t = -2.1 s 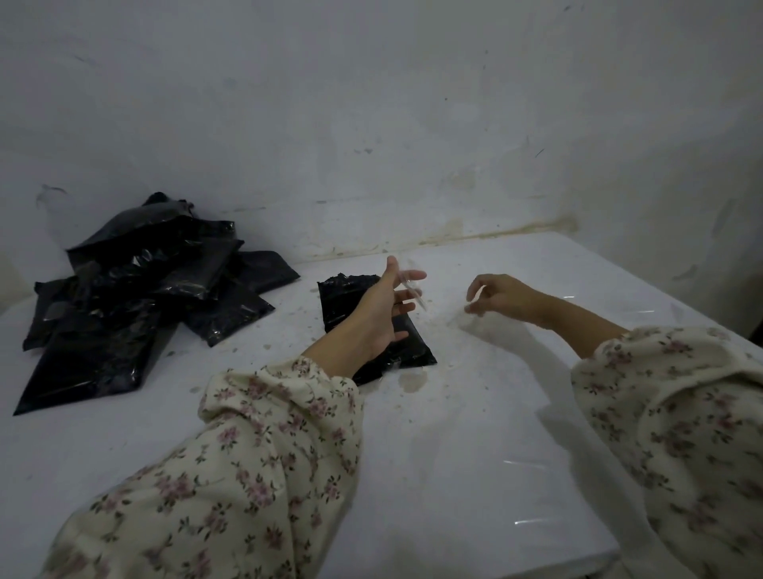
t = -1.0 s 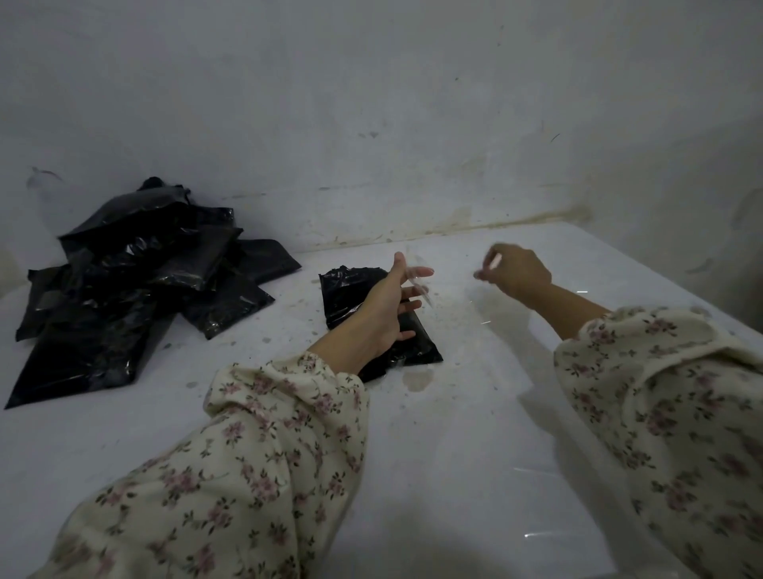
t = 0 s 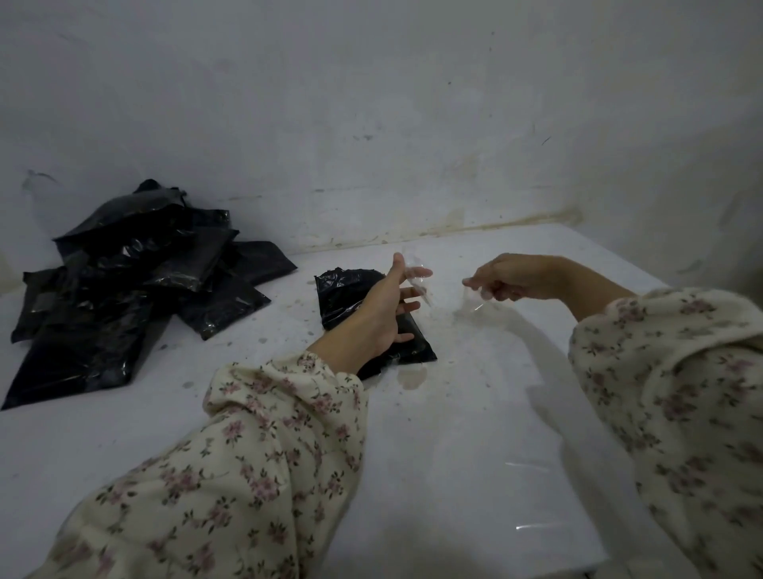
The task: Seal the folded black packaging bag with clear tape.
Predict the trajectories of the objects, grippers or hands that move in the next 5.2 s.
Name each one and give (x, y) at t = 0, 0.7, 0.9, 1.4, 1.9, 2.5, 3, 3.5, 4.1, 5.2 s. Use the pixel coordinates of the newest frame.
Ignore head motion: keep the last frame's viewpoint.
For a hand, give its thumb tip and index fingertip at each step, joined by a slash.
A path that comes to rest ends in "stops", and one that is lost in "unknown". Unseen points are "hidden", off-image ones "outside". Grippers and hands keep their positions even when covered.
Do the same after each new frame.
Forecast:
strip of clear tape: (418, 282) (418, 283) (417, 283) (417, 282) (418, 282) (418, 283) (417, 283) (415, 285) (415, 284) (391, 274)
left hand: (401, 254)/(434, 279) (402, 255)/(432, 281) (402, 254)/(432, 281) (401, 255)/(432, 282) (403, 256)/(432, 283) (404, 256)/(433, 283) (402, 257)/(430, 284) (401, 258)/(430, 285) (398, 257)/(428, 283) (373, 261)/(401, 276)
right hand: (464, 288)/(476, 294) (465, 312)/(479, 311) (463, 310)/(488, 302) (465, 310)/(496, 276) (469, 301)/(488, 292) (471, 320)/(482, 317) (462, 323)/(474, 319) (454, 324)/(469, 301) (440, 284)/(451, 279) (388, 262)/(392, 284)

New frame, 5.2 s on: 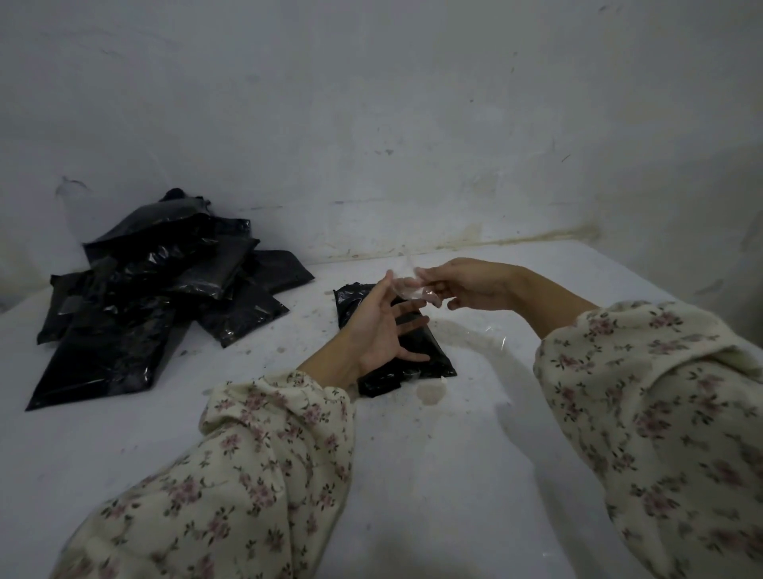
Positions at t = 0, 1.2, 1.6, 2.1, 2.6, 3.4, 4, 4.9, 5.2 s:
strip of clear tape: (412, 288) (405, 257) (397, 280) (398, 286) (393, 307) (383, 308) (372, 302) (376, 302) (370, 310)
left hand: (395, 274)/(423, 290) (373, 293)/(380, 286) (374, 277)/(390, 276) (395, 305)/(391, 286) (384, 333)/(369, 280) (373, 327)/(364, 276) (369, 305)/(351, 265) (365, 281)/(355, 271) (362, 306)/(352, 286)
right hand: (411, 276)/(413, 298) (423, 247)/(430, 245) (416, 249)/(421, 249) (417, 250)/(416, 253) (423, 280)/(419, 276) (417, 269)/(423, 271) (367, 294)/(382, 308) (382, 298)/(385, 299) (381, 308)/(381, 312)

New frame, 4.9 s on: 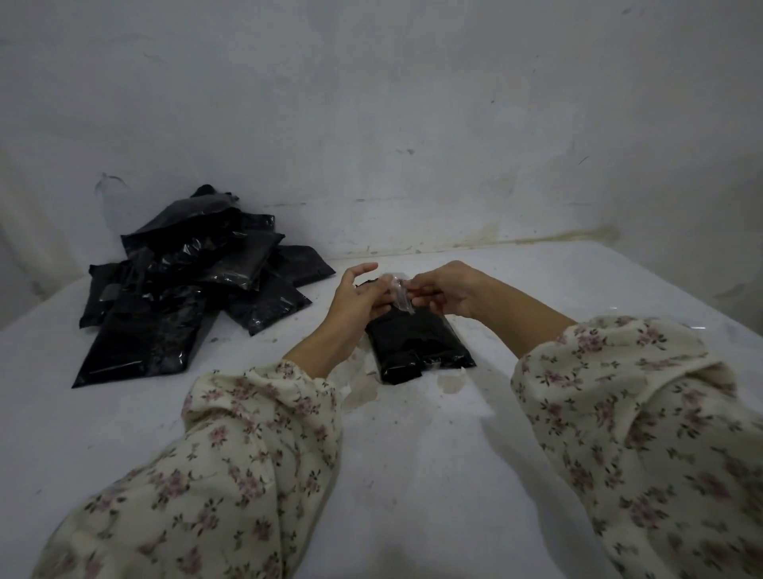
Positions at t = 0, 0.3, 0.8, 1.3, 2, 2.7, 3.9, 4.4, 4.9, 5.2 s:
strip of clear tape: (399, 294) (394, 302) (390, 306) (381, 288) (385, 291) (381, 289) (381, 289) (379, 297) (375, 300) (376, 306)
left hand: (389, 273)/(379, 264) (385, 298)/(377, 278) (375, 303)/(366, 288) (363, 285)/(364, 266) (373, 284)/(359, 262) (368, 277)/(360, 256) (349, 271)/(383, 264) (375, 283)/(372, 273) (375, 286)/(376, 279) (378, 290)/(376, 283)
right hand: (405, 290)/(408, 292) (404, 300)/(404, 303) (404, 306)/(403, 312) (404, 268)/(397, 288) (388, 287)/(389, 277) (390, 283)/(396, 282) (392, 281)/(396, 285) (394, 294)/(398, 298) (393, 298)/(391, 302) (393, 309)/(392, 309)

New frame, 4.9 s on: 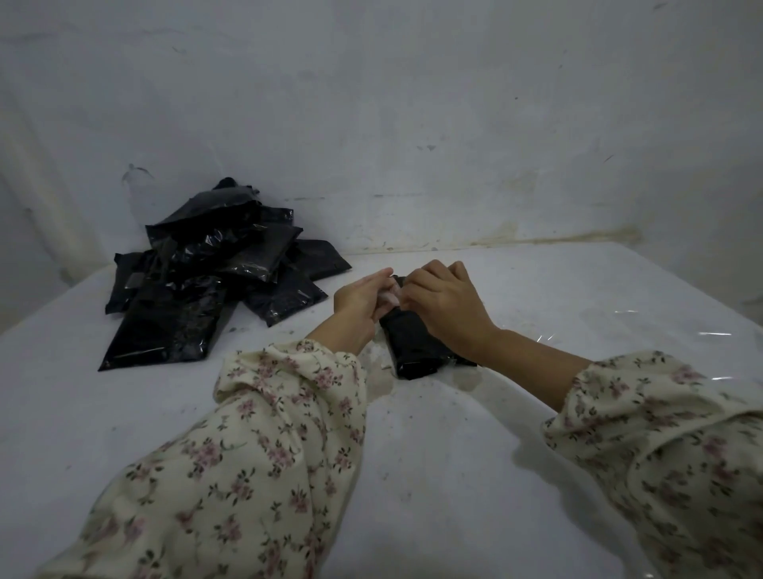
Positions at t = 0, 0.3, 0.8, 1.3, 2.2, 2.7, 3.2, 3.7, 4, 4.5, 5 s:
black plastic packaging bag: (426, 331) (426, 331) (426, 331) (426, 331) (426, 331) (426, 331) (427, 325) (424, 331) (418, 339) (418, 343) (397, 352)
strip of clear tape: (392, 295) (393, 302) (382, 295) (381, 302) (359, 296) (375, 291) (387, 241) (392, 246) (378, 229) (366, 228) (372, 276)
left hand: (393, 281)/(394, 274) (395, 285)/(394, 278) (374, 281)/(375, 273) (378, 287)/(383, 274) (367, 298)/(356, 295) (323, 302)/(319, 305) (390, 286)/(385, 297) (401, 323)/(395, 301) (379, 317)/(406, 313) (395, 342)/(421, 318) (368, 333)/(405, 338)
right hand: (411, 294)/(409, 297) (411, 304)/(409, 305) (407, 306)/(407, 287) (383, 301)/(389, 286) (383, 283)/(380, 282) (382, 265)/(381, 264) (428, 253)/(426, 238) (426, 258)/(425, 249) (419, 238)/(419, 227) (399, 242)/(401, 220) (401, 281)/(396, 259)

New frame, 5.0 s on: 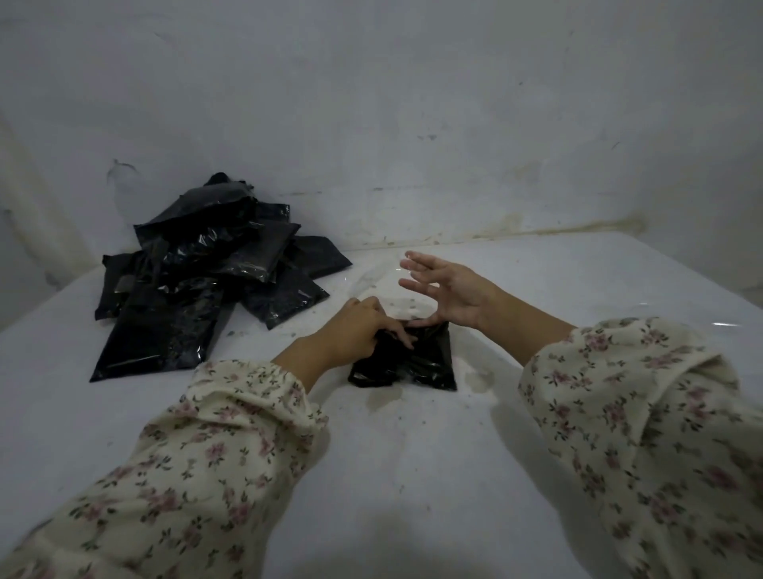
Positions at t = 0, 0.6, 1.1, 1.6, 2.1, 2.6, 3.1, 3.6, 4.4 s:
strip of clear tape: (377, 275) (391, 237) (382, 254) (385, 284) (386, 294) (387, 291) (373, 298) (377, 280) (390, 325)
left hand: (374, 335)/(413, 339) (419, 339)/(411, 320) (414, 337)/(445, 330) (390, 344)/(396, 322) (358, 351)/(383, 345) (365, 304)/(374, 319) (349, 296)/(347, 300) (358, 271)/(359, 271) (358, 308)/(354, 311)
right hand: (408, 279)/(401, 256) (428, 246)/(427, 230) (419, 262)/(415, 245) (420, 291)/(415, 273) (420, 284)/(414, 277) (434, 277)/(429, 270) (427, 294)/(422, 294) (428, 292)/(422, 291) (438, 340)/(438, 337)

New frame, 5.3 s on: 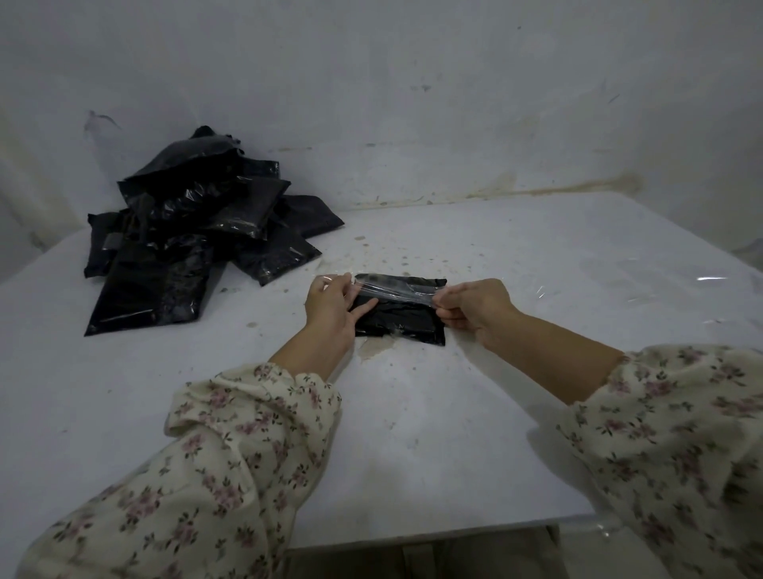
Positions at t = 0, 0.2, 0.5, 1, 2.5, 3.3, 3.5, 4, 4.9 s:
strip of clear tape: (387, 289) (387, 289) (388, 292) (390, 292) (391, 295) (391, 296) (390, 294) (374, 290) (360, 294)
left hand: (351, 278)/(344, 282) (351, 281)/(344, 284) (349, 287)/(343, 287) (346, 290)/(342, 289) (350, 288)/(346, 288) (348, 288)/(345, 290) (348, 285)/(344, 288) (341, 285)/(339, 288) (317, 267)/(315, 279)
right hand: (437, 304)/(439, 301) (435, 306)/(438, 302) (432, 306)/(436, 304) (439, 291)/(440, 303) (437, 297)/(447, 290) (401, 321)/(432, 290) (408, 312)/(428, 300) (385, 287)/(390, 247) (361, 325)/(388, 275)

